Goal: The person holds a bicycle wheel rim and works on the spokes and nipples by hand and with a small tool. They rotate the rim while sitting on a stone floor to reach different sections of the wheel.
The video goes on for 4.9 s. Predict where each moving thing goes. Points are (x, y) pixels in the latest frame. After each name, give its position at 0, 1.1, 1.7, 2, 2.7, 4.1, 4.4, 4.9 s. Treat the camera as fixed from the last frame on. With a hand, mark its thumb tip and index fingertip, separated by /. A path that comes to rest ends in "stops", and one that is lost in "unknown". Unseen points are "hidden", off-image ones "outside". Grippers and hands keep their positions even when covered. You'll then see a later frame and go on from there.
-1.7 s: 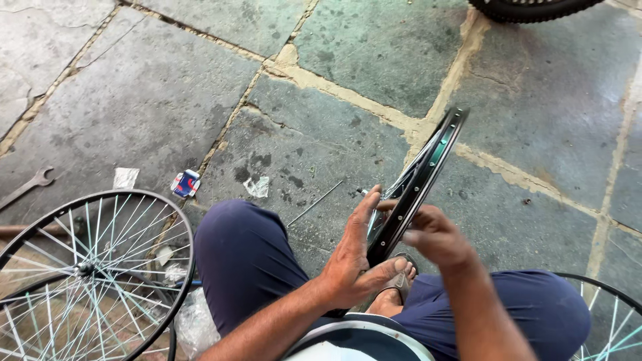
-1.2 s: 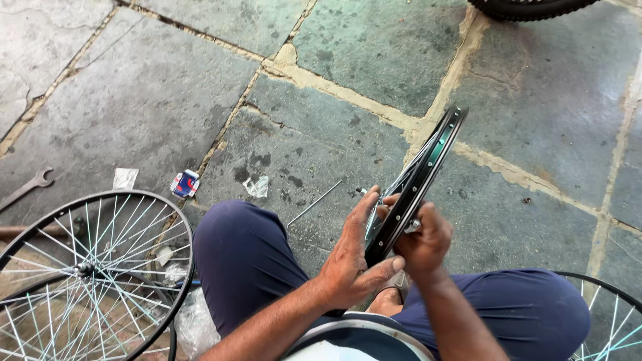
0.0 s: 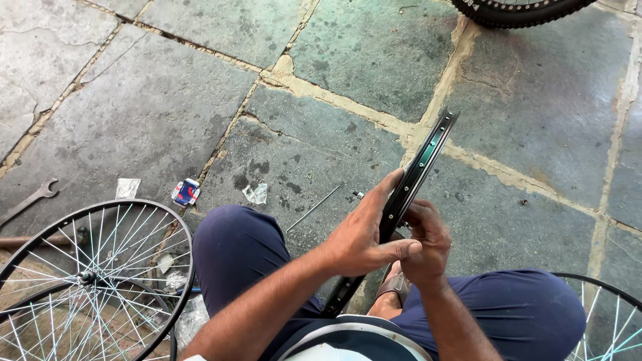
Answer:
left hand: (415, 251)/(392, 172) (413, 257)/(381, 180) (391, 256)/(383, 192) (387, 261)/(378, 196) (385, 257)/(376, 193) (396, 260)/(362, 192) stops
right hand: (411, 242)/(407, 206) (389, 225)/(411, 217) (406, 217)/(400, 205) (408, 215)/(404, 204) (398, 218)/(392, 212) (387, 210)/(410, 222) (412, 225)/(405, 196) (381, 215)/(382, 193)

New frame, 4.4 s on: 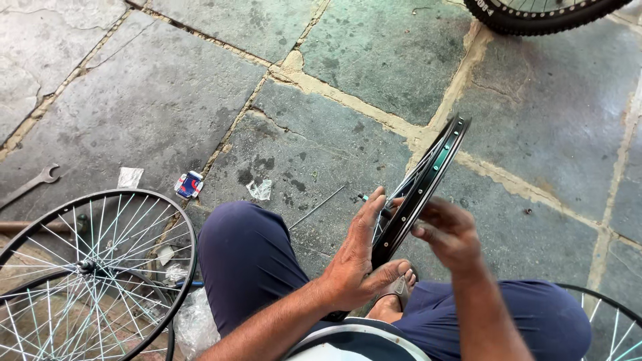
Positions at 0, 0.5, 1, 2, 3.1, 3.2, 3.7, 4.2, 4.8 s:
left hand: (404, 267)/(378, 197) (404, 267)/(376, 195) (406, 271)/(381, 197) (406, 269)/(378, 197) (440, 221)/(426, 146) (436, 220)/(433, 146) (396, 265)/(396, 195) (389, 278)/(381, 205) (389, 280)/(381, 198)
right hand: (420, 229)/(414, 199) (386, 218)/(389, 196) (403, 213)/(413, 196) (394, 216)/(389, 190) (431, 218)/(416, 198) (430, 222)/(427, 204) (423, 230)/(430, 221) (421, 231)/(416, 219) (393, 237)/(403, 213)

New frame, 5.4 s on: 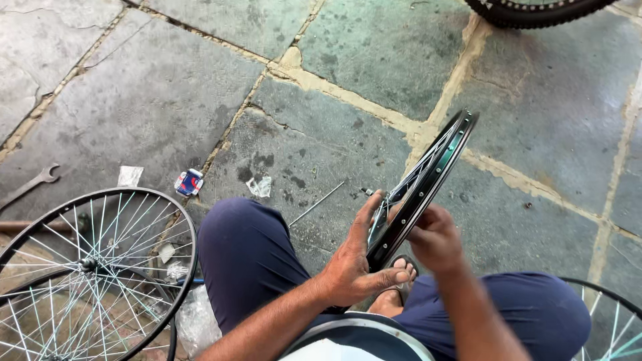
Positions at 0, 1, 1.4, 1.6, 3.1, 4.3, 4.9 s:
small round metal spoke wrench: hidden (419, 234) hidden hidden (425, 225) hidden (430, 215)
left hand: (403, 279)/(372, 196) (407, 280)/(372, 197) (410, 281)/(378, 199) (404, 279)/(373, 199) (406, 277)/(375, 201) (404, 272)/(369, 199) (407, 252)/(402, 184)
right hand: (406, 229)/(400, 214) (394, 213)/(412, 223) (411, 243)/(396, 214) (402, 221)/(422, 214) (404, 243)/(404, 207) (396, 229)/(400, 213) (439, 233)/(443, 219)

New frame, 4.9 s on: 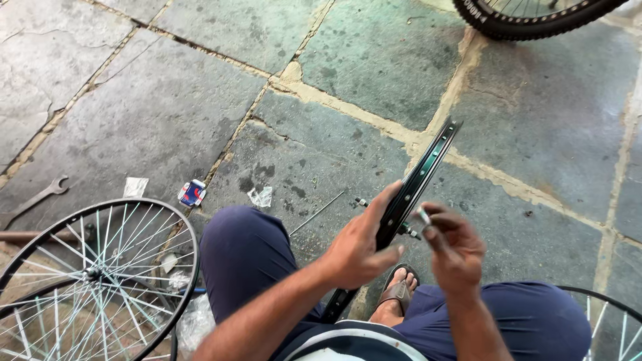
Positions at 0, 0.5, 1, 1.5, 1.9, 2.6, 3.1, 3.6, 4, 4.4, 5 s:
black spoked bicycle wheel rim: (397, 213) (400, 203) (405, 204) (403, 202) (408, 204) (405, 203) (411, 207) (404, 203) (403, 202) (404, 207) (402, 210)
small round metal spoke wrench: (422, 216) (407, 224) (410, 225) (413, 226) hidden hidden hidden hidden (414, 227) (411, 225) (408, 223)
left hand: (397, 251)/(392, 185) (394, 267)/(371, 196) (397, 267)/(367, 196) (397, 268)/(363, 193) (399, 270)/(368, 194) (399, 273)/(366, 195) (399, 276)/(370, 201) (395, 271)/(364, 199) (395, 270)/(365, 200) (398, 277)/(371, 202) (409, 261)/(378, 184)
right hand: (431, 234)/(435, 220) (395, 225)/(400, 209) (399, 214)/(410, 189) (387, 213)/(400, 211) (399, 214)/(402, 198) (422, 228)/(419, 211) (384, 233)/(389, 210) (401, 242)/(388, 226) (394, 220)/(397, 212) (412, 226)/(399, 213) (402, 234)/(398, 216)

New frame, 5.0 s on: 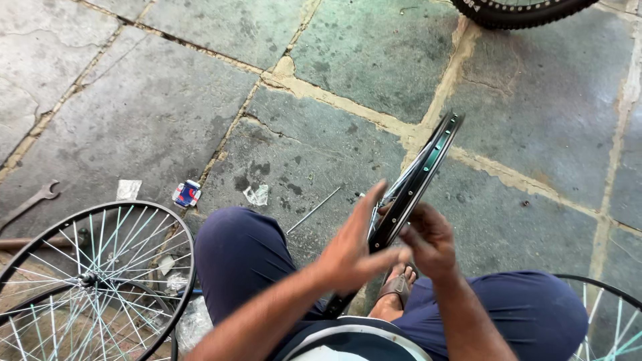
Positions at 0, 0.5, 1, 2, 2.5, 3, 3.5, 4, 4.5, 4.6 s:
black spoked bicycle wheel rim: (400, 206) (396, 197) (400, 201) (396, 197) (406, 189) (444, 184) (443, 201) (423, 216) (407, 206) (409, 206)
small round metal spoke wrench: (406, 218) (403, 217) (409, 223) (420, 193) (426, 177) (630, 206) (506, 196) (446, 199) (424, 205) (424, 206)
left hand: (408, 256)/(376, 180) (383, 254)/(377, 189) (392, 266)/(371, 200) (391, 255)/(381, 188) (401, 232)/(390, 208) (434, 159)/(457, 152) (426, 231)/(426, 173) (398, 268)/(398, 208) (383, 262)/(386, 212) (387, 263)/(387, 210)
right hand: (400, 230)/(396, 211) (402, 236)/(408, 221) (389, 220)/(394, 206) (411, 205)/(401, 187) (436, 179)/(431, 172) (630, 219)/(625, 212) (507, 208)/(514, 200) (446, 209)/(450, 196) (425, 214)/(427, 203) (424, 214)/(427, 202)

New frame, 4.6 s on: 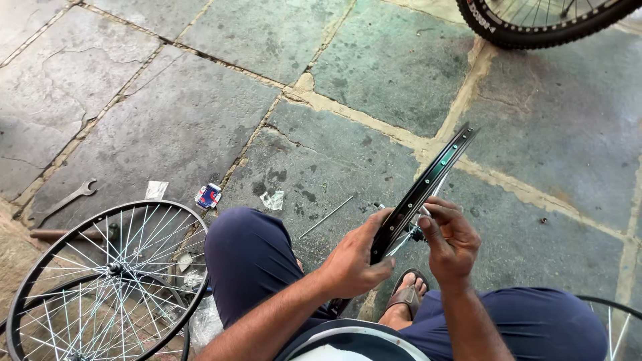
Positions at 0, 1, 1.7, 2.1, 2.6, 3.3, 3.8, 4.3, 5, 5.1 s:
black spoked bicycle wheel rim: (409, 211) (397, 207) (391, 205) (397, 210) stops
small round metal spoke wrench: (424, 212) (405, 230) (403, 225) hidden hidden (408, 233) (405, 233) (403, 233) (404, 237) (409, 232)
left hand: (386, 264)/(388, 213) (401, 260)/(370, 186) (398, 258)/(379, 183) (404, 263)/(389, 193) stops
right hand: (425, 219)/(428, 208) (381, 217)/(400, 217) (381, 226)/(392, 203) (386, 226)/(392, 212) (391, 213)/(403, 216) (392, 224)/(407, 217) (382, 227)/(381, 220) (382, 231)/(399, 219) (387, 224)/(404, 220) (393, 232)/(396, 214)

